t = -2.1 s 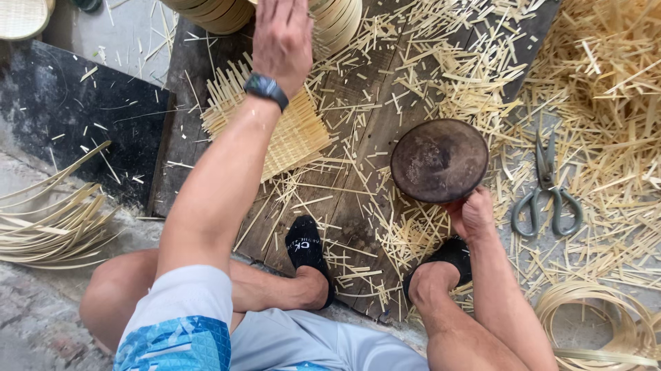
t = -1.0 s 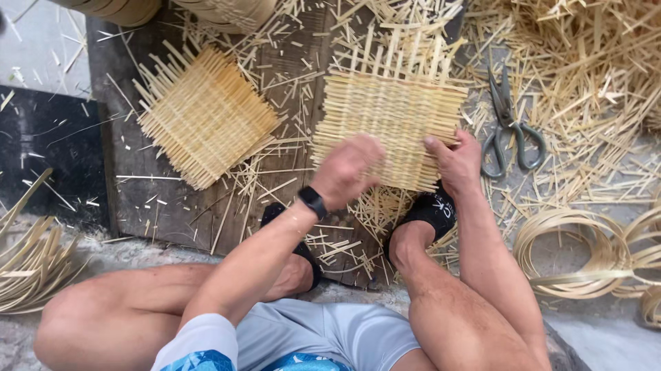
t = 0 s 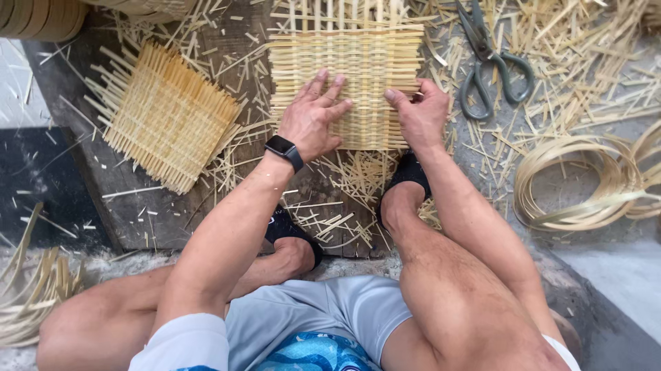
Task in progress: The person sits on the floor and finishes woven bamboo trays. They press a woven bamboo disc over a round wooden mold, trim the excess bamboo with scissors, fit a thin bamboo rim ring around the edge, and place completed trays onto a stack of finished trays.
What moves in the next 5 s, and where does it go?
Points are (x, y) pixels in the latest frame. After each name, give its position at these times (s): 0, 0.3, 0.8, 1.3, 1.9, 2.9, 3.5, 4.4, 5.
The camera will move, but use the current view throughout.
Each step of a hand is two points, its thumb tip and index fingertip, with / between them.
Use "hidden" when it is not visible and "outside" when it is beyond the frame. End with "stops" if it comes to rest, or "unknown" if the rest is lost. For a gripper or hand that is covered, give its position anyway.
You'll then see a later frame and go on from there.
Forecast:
thin bamboo rim ring: (589, 209) (589, 209) (651, 219) (632, 200) (636, 184) (419, 314) (379, 230) (335, 138) (334, 182)
thin bamboo rim ring: hidden hidden (614, 191) (593, 166) (554, 82) hidden hidden hidden (611, 166)
left hand: (338, 142)/(350, 103) (333, 153)/(347, 113) (351, 151)/(349, 103) (344, 164)/(338, 121) (535, 213)/(559, 192) (355, 140)/(395, 216) (188, 70)/(251, 79) (221, 92)/(235, 122) (247, 121)/(255, 151)
right hand: (387, 92)/(398, 83) (505, 147)/(529, 143) (567, 227)/(574, 230) (577, 223)/(574, 220) (564, 266)/(571, 259) (413, 272)/(395, 277) (442, 26)/(440, 30) (452, 90)/(451, 141) (412, 129)/(415, 168)

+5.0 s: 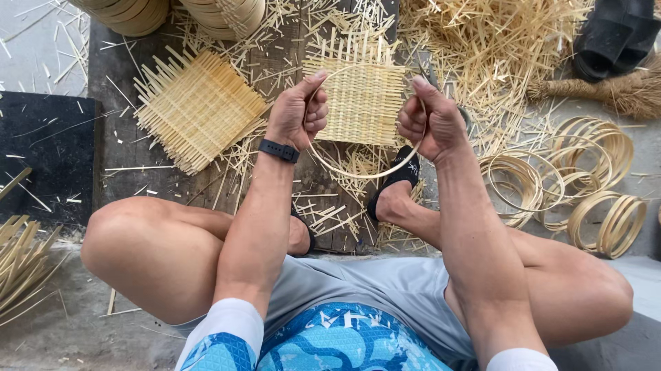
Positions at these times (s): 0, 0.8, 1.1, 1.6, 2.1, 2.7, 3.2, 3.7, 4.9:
woven bamboo mat (tray piece): (359, 101) (359, 101) (359, 101) (359, 101) (359, 101) (358, 88) (354, 91) (355, 93) (379, 86)
thin bamboo rim ring: (365, 121) (353, 101) (351, 105) (350, 105) (352, 104) (357, 92) (354, 95) (355, 96) (380, 89)
left hand: (318, 71)/(316, 93) (320, 90)/(317, 84) (317, 95)/(314, 92) (316, 97)/(312, 95) (317, 95)/(314, 95) (360, 58)/(359, 55) (355, 63)/(354, 54) (355, 66)/(351, 67) (370, 109)/(377, 98)
right hand: (420, 79)/(419, 109) (388, 96)/(389, 90) (387, 102)/(389, 99) (384, 102)/(387, 99) (386, 102)/(389, 100) (332, 127)/(331, 96) (356, 69)/(364, 49) (360, 65)/(366, 65) (480, 128)/(480, 130)

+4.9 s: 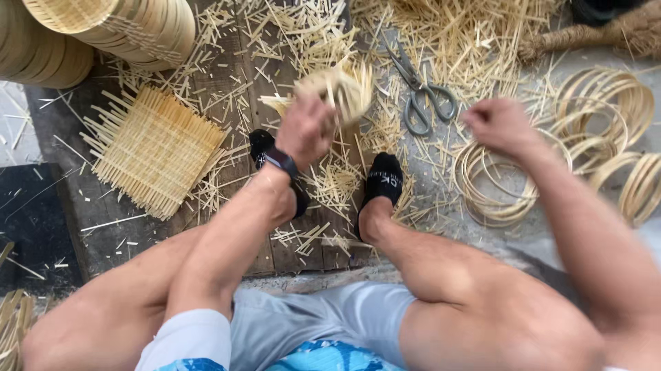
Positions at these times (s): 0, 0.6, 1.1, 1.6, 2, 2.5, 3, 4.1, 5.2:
round wooden mold: (336, 101) (333, 113) (331, 109) (328, 112) (333, 113) (333, 113) (331, 112) (338, 122) (329, 120)
woven bamboo mat (tray piece): (333, 95) (337, 107) (332, 104) (328, 107) (333, 108) (333, 109) (332, 108) (336, 119) (328, 117)
thin bamboo rim ring: (335, 98) (333, 113) (331, 109) (328, 112) (333, 113) (333, 113) (331, 112) (338, 122) (329, 120)
grey metal scissors: (418, 90) (420, 104) (405, 153) (390, 131) (394, 115) (390, 116) (390, 114) (383, 108) (384, 108)
left hand: (329, 122)/(332, 110) (348, 143)/(350, 91) (359, 120)/(318, 81) (365, 118)/(316, 91) (364, 122)/(324, 88) (359, 129)/(329, 89) (353, 138)/(331, 84) (355, 150)/(350, 99) (335, 156)/(348, 108)
right hand: (461, 120)/(463, 121) (417, 127)/(428, 114) (391, 163)/(416, 153) (389, 145)/(409, 136) (398, 129)/(418, 119) (404, 122)/(417, 122) (405, 116)/(419, 118) (402, 112)/(417, 107) (393, 118)/(413, 110)

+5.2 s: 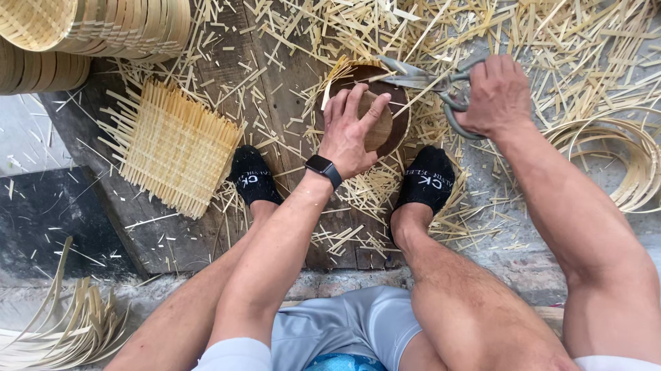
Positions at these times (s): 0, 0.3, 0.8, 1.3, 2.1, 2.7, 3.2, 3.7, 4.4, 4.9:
round wooden mold: (364, 111) (357, 109) (355, 111) (359, 112) (359, 118) (376, 121) (372, 117) (369, 116) (394, 108) (411, 106)
woven bamboo mat (tray piece): (362, 108) (357, 107) (355, 111) (358, 113) (359, 117) (377, 119) (374, 118) (371, 117) (384, 101) (404, 96)
thin bamboo rim ring: (364, 111) (358, 109) (355, 111) (358, 113) (359, 117) (377, 119) (374, 118) (371, 117) (387, 100) (405, 95)
grey metal scissors: (439, 82) (436, 85) (432, 78) (418, 85) (480, 54) (492, 47) stops
left hand: (371, 154)/(389, 96) (381, 145)/(360, 85) (383, 136)/(362, 82) (368, 153)/(379, 99) (352, 105)/(343, 77) (374, 64)/(363, 66) (337, 122)/(330, 116) (348, 142)/(351, 140) (376, 123)/(365, 93) (400, 111)/(386, 81)
right hand: (451, 95)/(481, 84) (456, 86)/(473, 86) (444, 91)/(477, 78) (438, 97)/(470, 83) (471, 84)/(507, 70) (410, 97)/(412, 98) (410, 121)/(411, 122) (408, 136)/(409, 139) (376, 139)/(410, 93) (402, 134)/(413, 92)

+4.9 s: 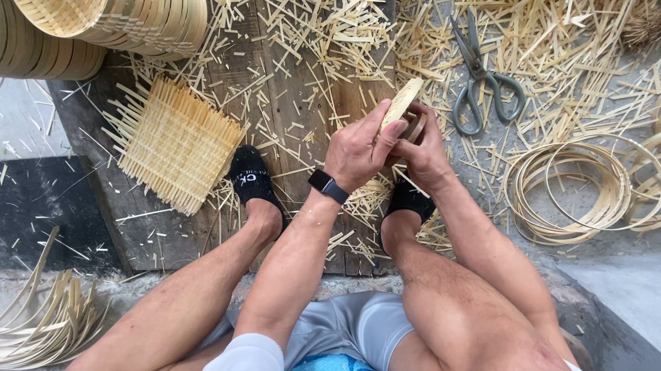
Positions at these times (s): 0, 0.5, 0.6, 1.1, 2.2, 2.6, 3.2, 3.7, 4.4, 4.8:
round wooden mold: (404, 122) (484, 102) (479, 117) (480, 111) stops
woven bamboo mat (tray piece): (398, 108) (345, 103) (345, 102) outside outside hidden hidden hidden hidden hidden
thin bamboo rim ring: (399, 108) (345, 103) (345, 102) outside outside hidden hidden hidden hidden hidden
left hand: (393, 121)/(382, 94) (308, 123)/(312, 117) (317, 140)/(306, 119) (241, 57)/(255, 36) (115, 110)/(96, 82) (285, 290)/(279, 273) (275, 293)/(270, 278) (274, 301)/(270, 288) (277, 296)/(270, 284) (255, 253)/(244, 239)
right hand: (394, 144)/(406, 108) (456, 113)/(506, 69) (451, 117)/(498, 73) (447, 111)/(497, 69) (454, 192)/(491, 167) (367, 225)/(394, 198) (362, 225)/(388, 196) (355, 231)/(384, 201) (395, 225)/(423, 200) (463, 179)/(516, 153)

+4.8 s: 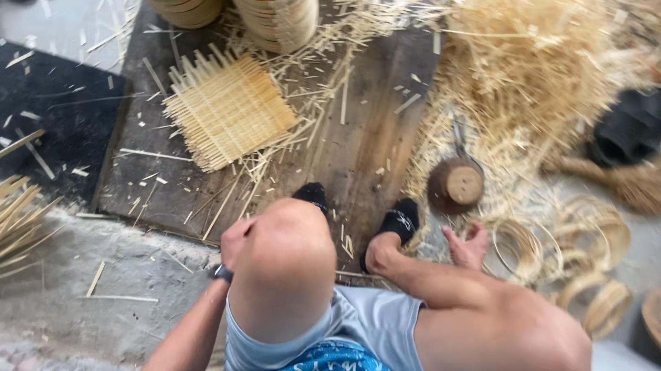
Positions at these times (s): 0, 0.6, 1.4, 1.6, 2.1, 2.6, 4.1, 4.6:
round wooden mold: (455, 185) (455, 164) (377, 140) (369, 140) hidden hidden hidden hidden
thin bamboo rim ring: (527, 253) (527, 253) (527, 253) (527, 253) (527, 253) (527, 253) (427, 206) (414, 221)
square woven bamboo mat: (229, 111) (234, 108) (237, 115) (219, 113) (360, 134) (366, 148) (391, 165) (391, 165)
left hand: (266, 226)/(262, 210) (239, 137)/(227, 108) (212, 136)/(202, 137) (179, 121)/(175, 128) (309, 127)/(304, 128) (336, 138)/(318, 119) (434, 113)/(426, 110) (414, 160)/(414, 171)
right hand: (441, 219)/(475, 213) (460, 158)/(458, 144) (400, 157)/(397, 149) (401, 167)/(399, 162) (420, 149)/(406, 148) (397, 158)/(399, 153) (474, 231)/(464, 226) (425, 174)/(440, 170)

